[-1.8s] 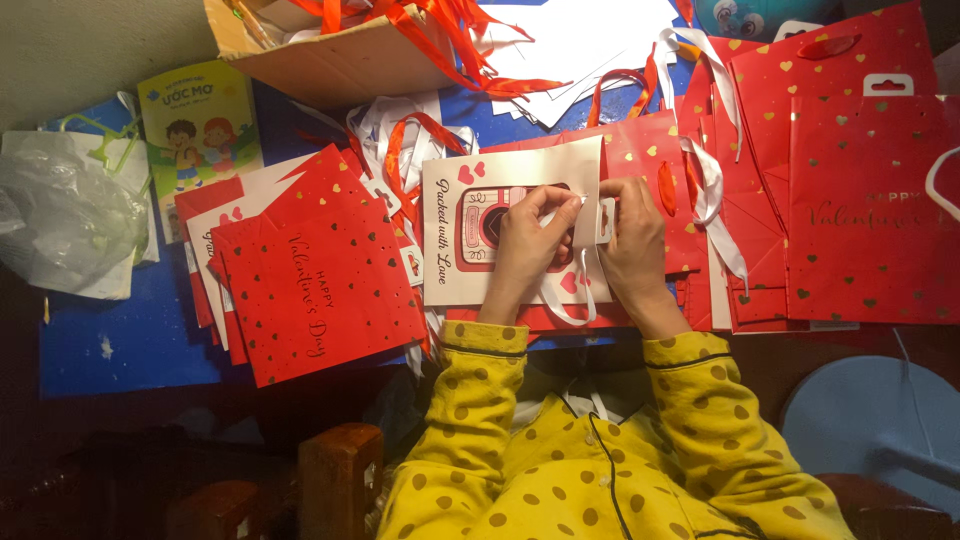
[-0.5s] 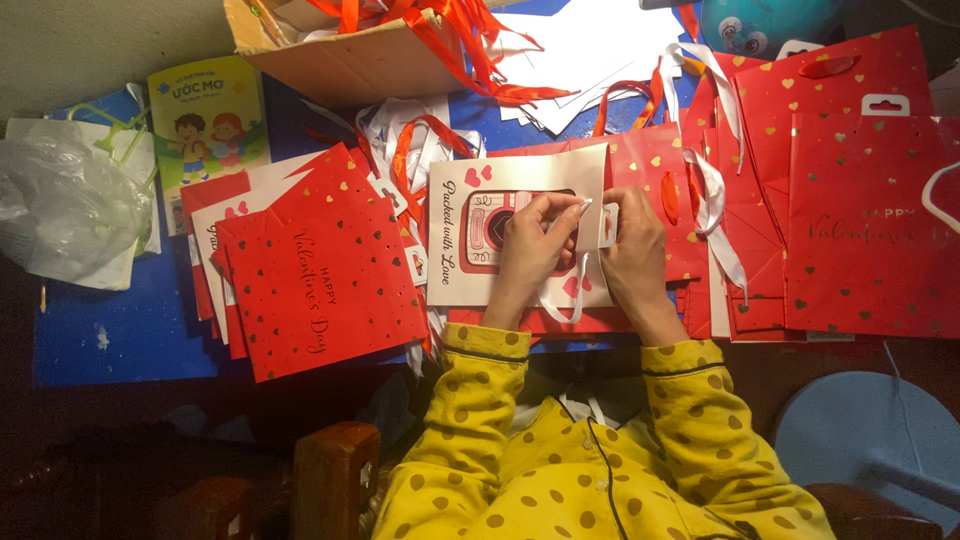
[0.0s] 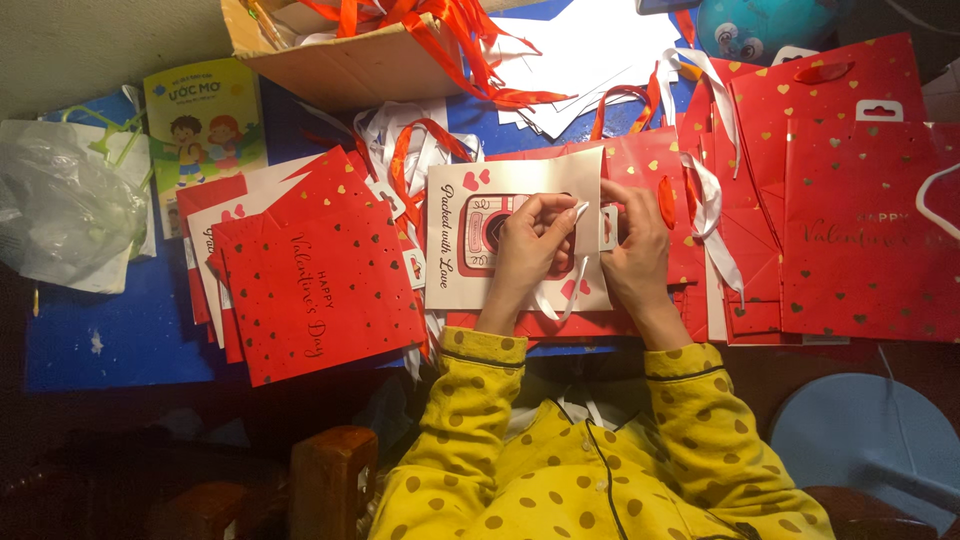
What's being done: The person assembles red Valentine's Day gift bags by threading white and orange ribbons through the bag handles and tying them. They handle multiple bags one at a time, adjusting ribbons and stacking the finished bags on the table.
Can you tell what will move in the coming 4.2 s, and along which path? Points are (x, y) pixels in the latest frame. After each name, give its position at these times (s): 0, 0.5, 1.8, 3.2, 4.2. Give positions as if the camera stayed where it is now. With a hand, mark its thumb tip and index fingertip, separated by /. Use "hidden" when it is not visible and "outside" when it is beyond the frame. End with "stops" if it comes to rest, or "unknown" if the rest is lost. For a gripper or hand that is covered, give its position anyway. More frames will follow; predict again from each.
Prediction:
white ribbon: (567, 306) (567, 289) (569, 283) (584, 226) (585, 206)
left hand: (573, 211)/(575, 204) (576, 215)/(576, 206) (575, 212)/(576, 205) (601, 237)/(585, 208) (599, 234)/(586, 200)
right hand: (586, 226)/(600, 185) (624, 201)/(623, 200) (585, 218)/(591, 202) (602, 211)/(607, 183) (601, 209)/(607, 182)

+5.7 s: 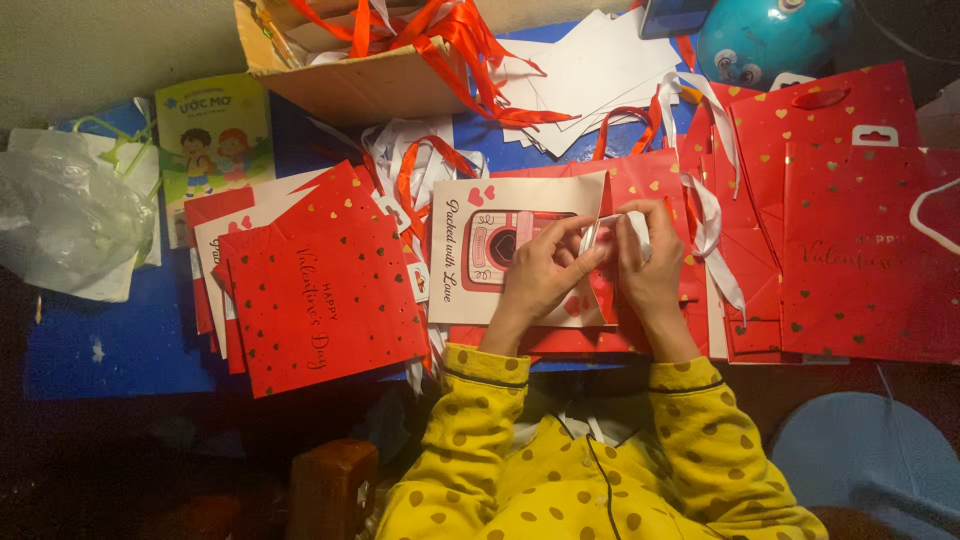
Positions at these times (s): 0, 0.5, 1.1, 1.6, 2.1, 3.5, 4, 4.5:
white ribbon: (609, 224) (613, 240) (611, 243) (620, 231) (579, 277) hidden hidden hidden
white ribbon: (713, 99) (713, 99) (713, 99) (713, 99) (713, 99) (713, 99) (713, 99) (716, 130)
left hand: (604, 254)/(592, 220) (597, 266)/(593, 230) (588, 253)/(588, 220) (598, 274)/(590, 219) (529, 284)/(547, 225) (599, 286)/(595, 257) (602, 264)/(583, 219) (590, 262)/(573, 268)
right hand: (621, 214)/(622, 211) (605, 229)/(606, 215) (602, 232)/(612, 217) (619, 225)/(615, 209) (560, 319)/(545, 265) (648, 279)/(635, 308) (731, 194)/(734, 196) (737, 174)/(748, 174)

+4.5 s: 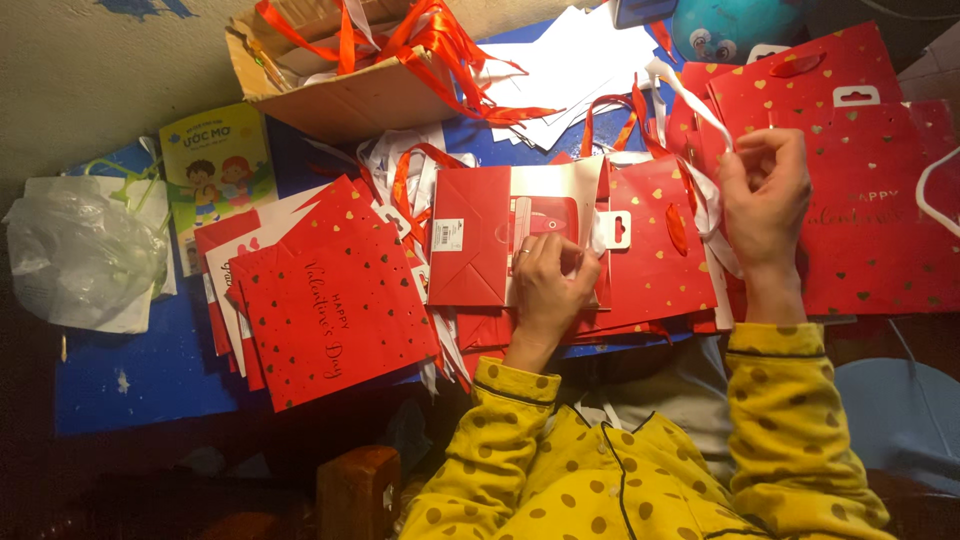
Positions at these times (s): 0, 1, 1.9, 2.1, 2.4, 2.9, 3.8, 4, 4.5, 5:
white ribbon: (701, 110) (620, 150) (612, 162) (613, 161) (614, 161) (615, 159) (627, 177) (638, 195) (630, 198) (555, 249)
left hand: (591, 251)/(575, 259) (575, 265)/(563, 254) (594, 279)/(574, 257) (581, 264)/(578, 257) (578, 262)/(578, 257) (574, 257)/(569, 256) (567, 253)/(565, 252) (539, 241)/(543, 243) (592, 273)/(575, 256) (540, 244)/(541, 245)
right hand: (727, 150)/(737, 149) (617, 243)/(614, 234) (592, 265)/(593, 262) (590, 269)/(596, 263) (591, 269)/(596, 262) (590, 258)/(591, 256) stops

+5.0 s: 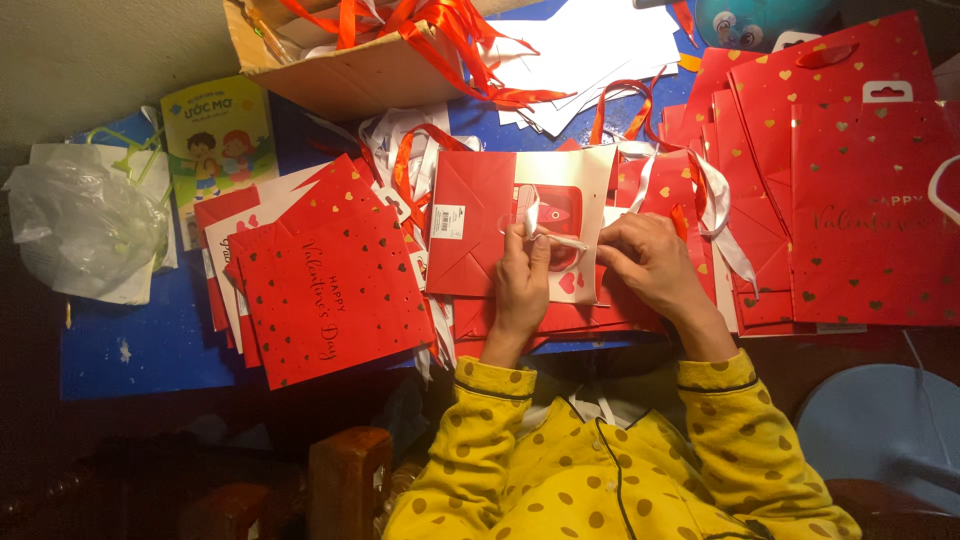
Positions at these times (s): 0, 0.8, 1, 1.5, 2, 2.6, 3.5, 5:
white ribbon: (558, 239) (540, 225) (541, 232) (529, 235) (517, 242) (510, 236) (497, 232) (504, 253)
left hand: (544, 232)/(545, 233) (578, 248)/(566, 245) (583, 249)/(570, 252) (583, 253)/(581, 249) (560, 235)/(564, 238) (573, 246)/(572, 242) (544, 235)/(554, 234) (565, 259)/(565, 251)

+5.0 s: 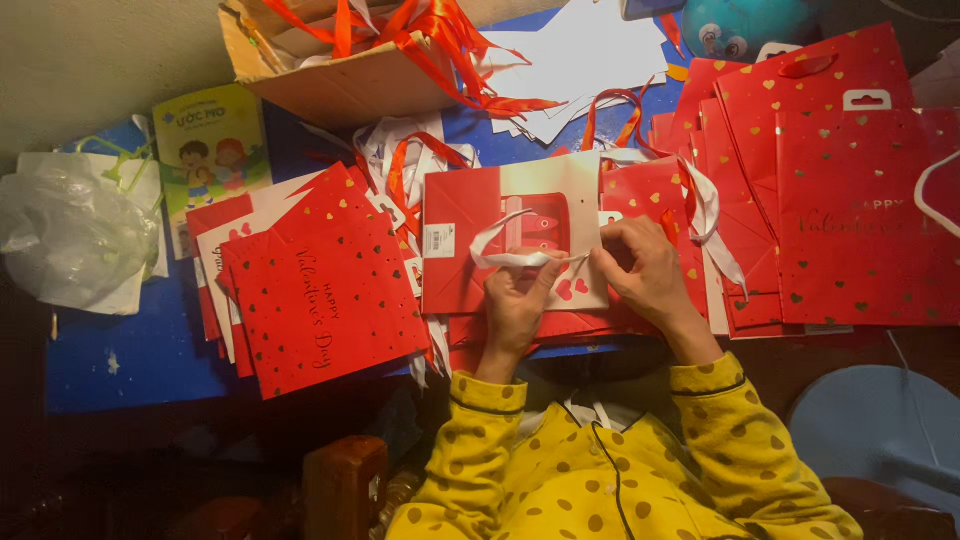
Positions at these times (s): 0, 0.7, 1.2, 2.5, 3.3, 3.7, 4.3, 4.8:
white ribbon: (498, 260) (573, 245) (603, 247) (592, 288) (595, 297) (594, 304) stops
left hand: (559, 264)/(558, 257) (535, 269)/(537, 248) (559, 255)/(547, 221) (589, 220)/(591, 200) (572, 205)/(565, 188) (571, 213)/(564, 199) (575, 200)/(565, 191) (576, 208)/(574, 197)
right hand: (596, 251)/(601, 241) (606, 250)/(610, 239) (603, 251)/(607, 237) (601, 230)/(597, 221) (612, 215)/(608, 187) (606, 212)/(614, 178) (600, 221)/(590, 187) (586, 215)/(589, 200)

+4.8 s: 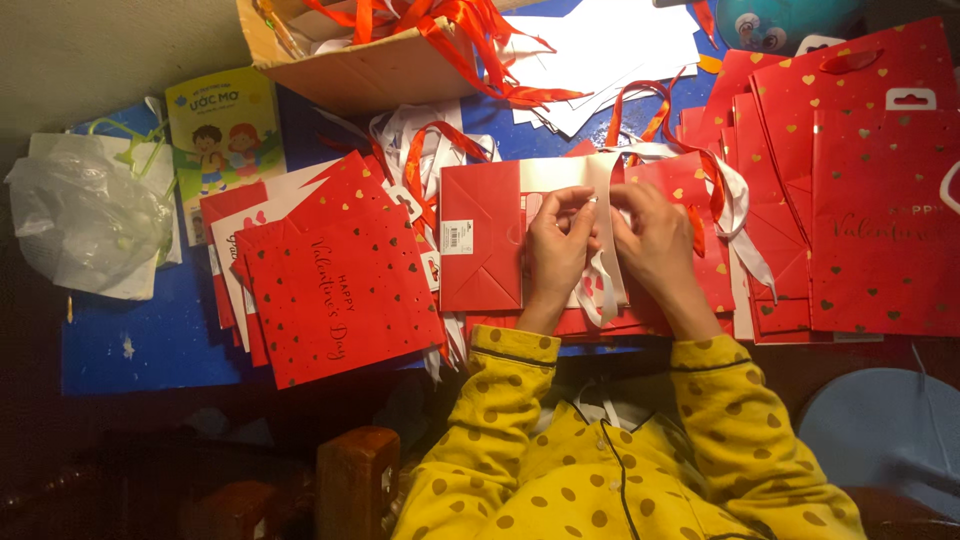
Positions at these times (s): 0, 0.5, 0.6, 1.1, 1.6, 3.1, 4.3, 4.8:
white ribbon: (603, 300) (605, 299) (604, 298) (599, 294) (604, 259) (600, 237) (598, 225) (628, 201)
left hand: (594, 202)/(593, 191) (591, 202)/(595, 187) (595, 205)/(601, 192) (622, 213)/(594, 192) (612, 213)/(601, 200) (609, 220)/(602, 193) (612, 219)/(606, 192) (617, 218)/(609, 192)
right hand: (604, 210)/(607, 195) (615, 197)/(618, 189) (617, 197)/(619, 191) (623, 204)/(623, 196) (653, 188)/(657, 179) (614, 210)/(616, 197) (621, 206)/(621, 186) (667, 189)/(664, 191)

